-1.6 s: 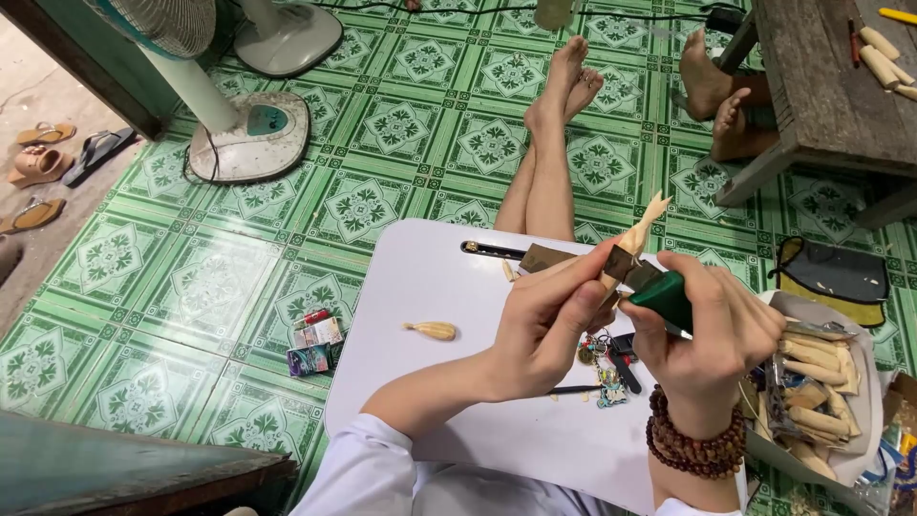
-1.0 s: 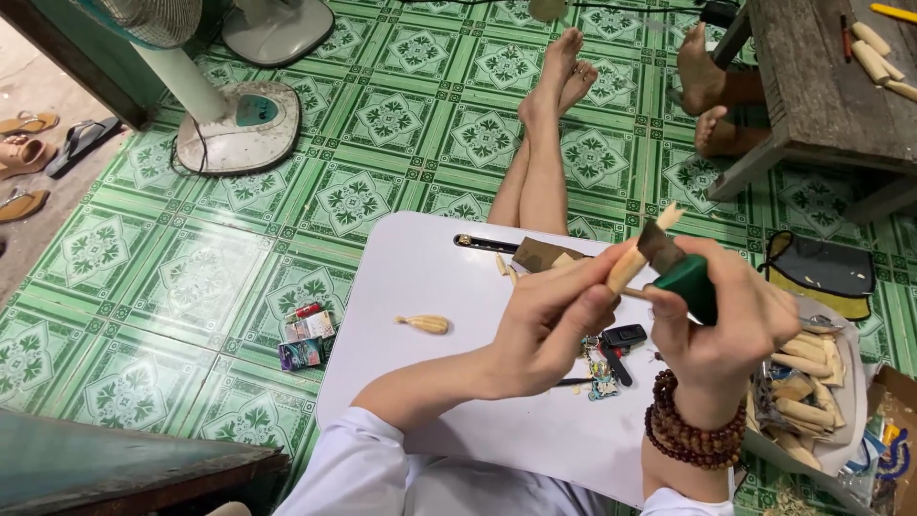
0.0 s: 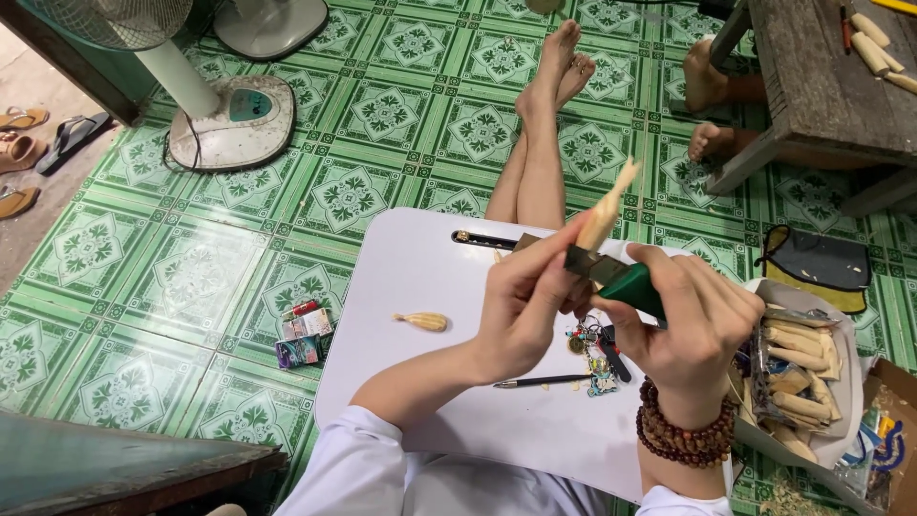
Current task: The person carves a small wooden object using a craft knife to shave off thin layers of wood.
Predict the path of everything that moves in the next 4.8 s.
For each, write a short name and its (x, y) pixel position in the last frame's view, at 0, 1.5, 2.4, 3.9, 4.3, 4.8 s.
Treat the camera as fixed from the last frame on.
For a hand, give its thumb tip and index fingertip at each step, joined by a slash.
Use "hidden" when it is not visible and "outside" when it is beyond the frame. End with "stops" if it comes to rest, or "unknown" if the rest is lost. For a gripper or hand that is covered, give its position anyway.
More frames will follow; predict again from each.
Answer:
green-handled craft knife: (625, 281) (629, 268) (641, 272) (765, 279) (778, 292) (805, 333)
small wooden fish carving with a flat tail: (600, 221) (593, 210) (612, 224) (614, 254) (633, 280) (637, 301)
left hand: (569, 267)/(591, 221) (565, 256)/(594, 206) (579, 275)/(600, 224) (579, 266)/(626, 225) (570, 267)/(616, 260) (589, 318)/(591, 288)
right hand: (595, 283)/(634, 244) (596, 268)/(639, 237) (606, 269)/(645, 238) (683, 278)/(723, 224) (692, 280)/(698, 276) (707, 320)/(719, 301)

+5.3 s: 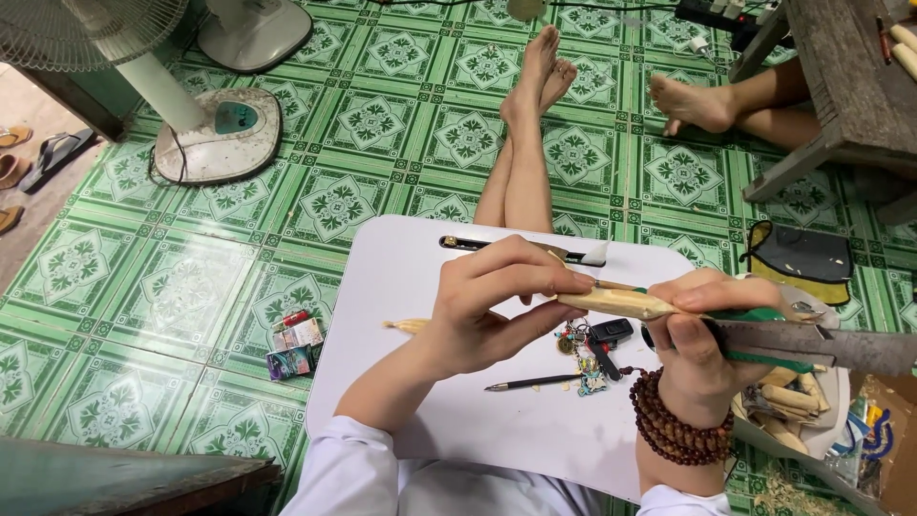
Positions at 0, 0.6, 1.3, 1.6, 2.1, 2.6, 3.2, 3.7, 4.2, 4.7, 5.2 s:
green-handled craft knife: (785, 341) (653, 351) (609, 303) (606, 304) (602, 297) (602, 296) (624, 269) (587, 284) (596, 286) (619, 277) (599, 290)
small wooden fish carving with a flat tail: (619, 302) (571, 261) (570, 262) (575, 269) (571, 263) (576, 266) (558, 265) (555, 254) (560, 264) (550, 253) (569, 273)
left hand: (576, 313)/(580, 284) (569, 282)/(578, 254) (550, 316)/(589, 237) (565, 324)/(594, 248) (567, 311)/(581, 246) (573, 311)/(571, 247) (569, 285)/(560, 239) (543, 304)/(570, 232) (562, 299)/(574, 237) (551, 280)/(570, 222) (569, 313)/(585, 253)
right hand: (687, 325)/(698, 303) (595, 308)/(616, 295) (575, 326)/(604, 250) (587, 316)/(610, 256) (582, 295)/(610, 245) (584, 295)/(609, 248) (607, 268)/(652, 222) (566, 288)/(594, 245) (578, 285)/(607, 242) (592, 282)/(627, 226) (578, 284)/(599, 245)

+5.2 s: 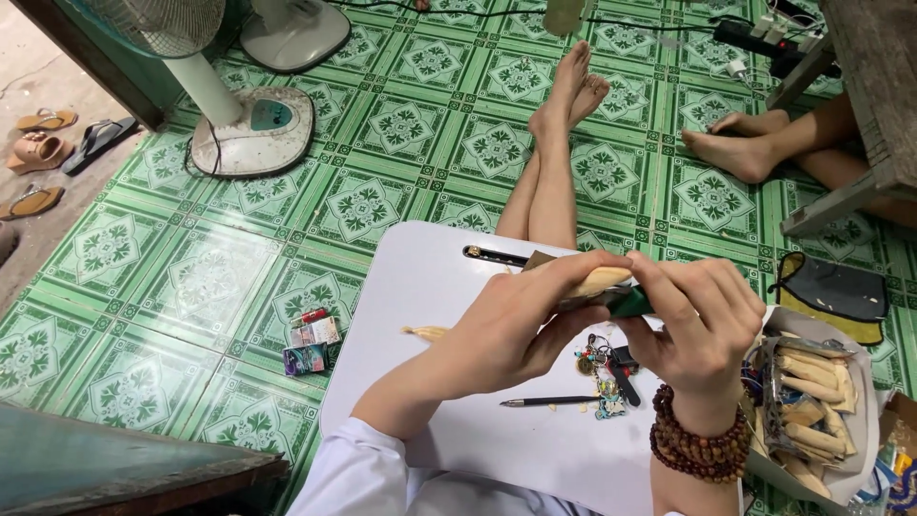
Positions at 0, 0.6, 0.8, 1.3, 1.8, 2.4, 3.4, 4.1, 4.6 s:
green-handled craft knife: (625, 300) (701, 317) (729, 311) (734, 330) (727, 330) (729, 329) (673, 347) (627, 299) (612, 294)
small wooden fish carving with a flat tail: (599, 280) (625, 291) (625, 295) (625, 298) (620, 298) (623, 301) (605, 276) (607, 248) (608, 252)
left hand: (596, 319)/(618, 261) (592, 324)/(639, 253) (603, 325)/(644, 260) (590, 309)/(607, 275) (598, 318)/(608, 283) (599, 320)/(607, 288) (627, 303)/(621, 246) (570, 271)/(621, 228) (581, 299)/(618, 225)
right hand: (604, 293)/(628, 255) (641, 312)/(651, 273) (656, 301)/(666, 279) (658, 318)/(669, 288) (653, 321)/(662, 288) (655, 318)/(663, 285) (611, 302)/(627, 290) (593, 314)/(623, 256) (580, 293)/(626, 252)

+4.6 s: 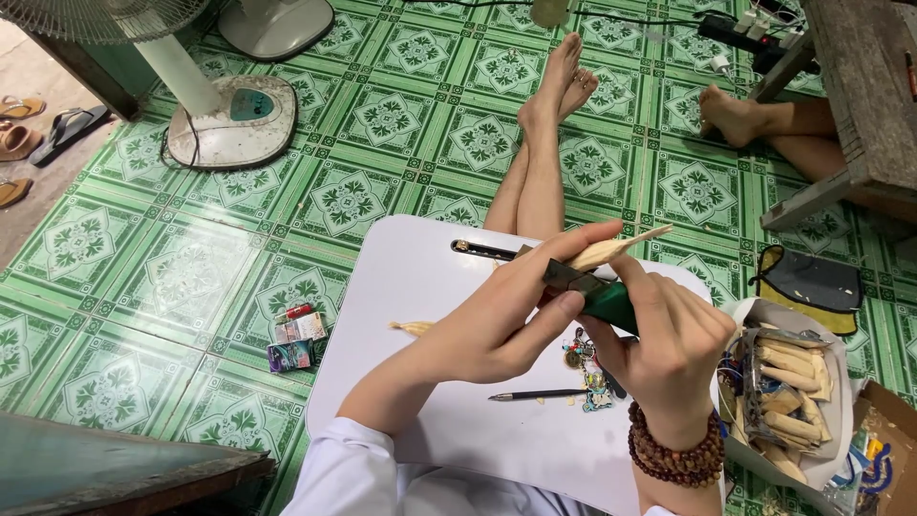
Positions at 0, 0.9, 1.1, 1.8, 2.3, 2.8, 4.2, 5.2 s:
green-handled craft knife: (602, 295) (636, 318) (697, 300) (726, 293) (663, 284) (621, 291) (612, 288) (620, 287)
small wooden fish carving with a flat tail: (599, 254) (579, 242) (592, 251) (626, 287) (585, 238) (602, 243) (604, 246) (591, 243)
left hand: (572, 301)/(609, 227) (547, 257)/(606, 219) (572, 264)/(611, 230) (597, 300)/(605, 283) (582, 270)/(595, 250) (577, 296)/(610, 225) (585, 291)/(602, 233) (570, 289)/(599, 237)
right hand: (571, 295)/(616, 253) (588, 329)/(600, 280) (636, 294)/(642, 274) (648, 297)/(666, 270) (612, 304)/(645, 252) (594, 302)/(618, 264) (593, 288)/(627, 245) (595, 293)/(620, 251)

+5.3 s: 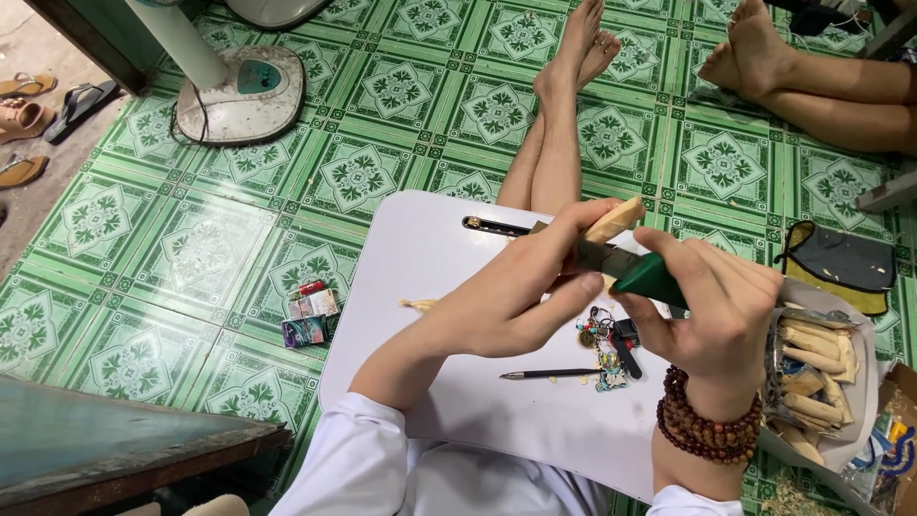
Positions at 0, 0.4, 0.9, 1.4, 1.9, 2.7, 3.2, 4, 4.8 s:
green-handled craft knife: (639, 271) (636, 272) (648, 271) (643, 277) (655, 277) (645, 275) (643, 281) (698, 274) (688, 295)
small wooden fish carving with a flat tail: (613, 222) (614, 221) (621, 232) (632, 230) (637, 242) (624, 234) (633, 245) (625, 247) (601, 279)
left hand: (587, 282)/(626, 209) (603, 276)/(612, 208) (617, 276)/(622, 232) (620, 281)/(640, 217) (625, 289)/(634, 231) (621, 283)/(627, 221) (620, 298)/(644, 225) (612, 278)/(635, 237) (606, 300)/(624, 267)
right hand: (610, 275)/(642, 228) (617, 269)/(654, 224) (622, 265)/(671, 222) (616, 276)/(661, 226) (622, 275)/(674, 224) (616, 269)/(661, 219) (612, 276)/(647, 229) (640, 276)/(676, 226) (628, 304)/(638, 276)

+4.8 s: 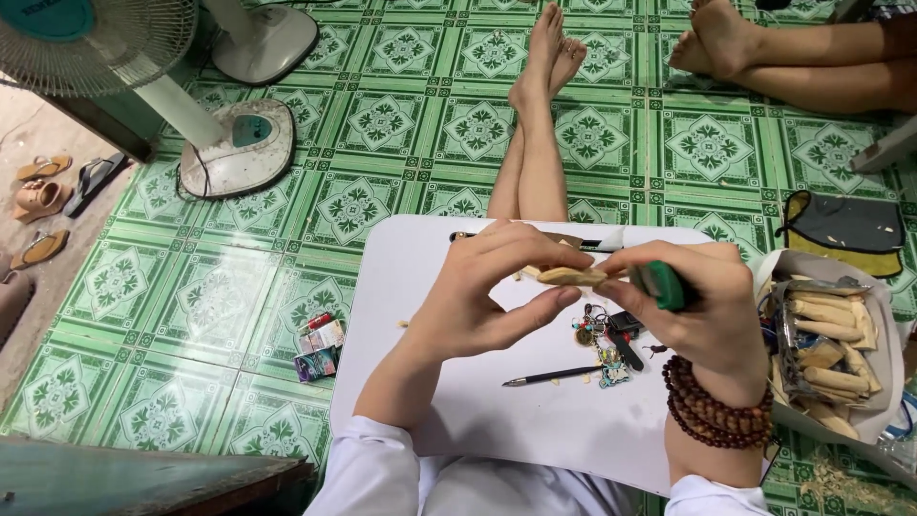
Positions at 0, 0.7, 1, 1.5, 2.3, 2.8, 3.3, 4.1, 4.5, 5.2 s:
green-handled craft knife: (661, 282) (694, 280) (694, 288) (640, 276) (628, 273) (625, 276) (594, 277) (599, 274) (594, 269) (637, 267)
small wooden fish carving with a flat tail: (570, 277) (591, 266) (574, 271) (546, 256) (548, 257) (538, 260) (552, 250) (536, 261) stops
left hand: (574, 297)/(585, 263) (553, 290)/(564, 265) (555, 296)/(565, 252) (553, 268)/(560, 239) (553, 278)/(563, 243) (549, 276)/(556, 242) (555, 284)/(564, 237) (561, 283)/(570, 229) (566, 268)/(561, 246) (547, 272)/(555, 241)
right hand: (604, 298)/(610, 269) (619, 295)/(626, 258) (618, 291)/(624, 265) (602, 324)/(639, 240) (608, 278)/(619, 246) (604, 283)/(612, 246) (574, 277)/(583, 239) (580, 266)/(593, 236) (579, 256)/(592, 232) (613, 266)/(648, 224)

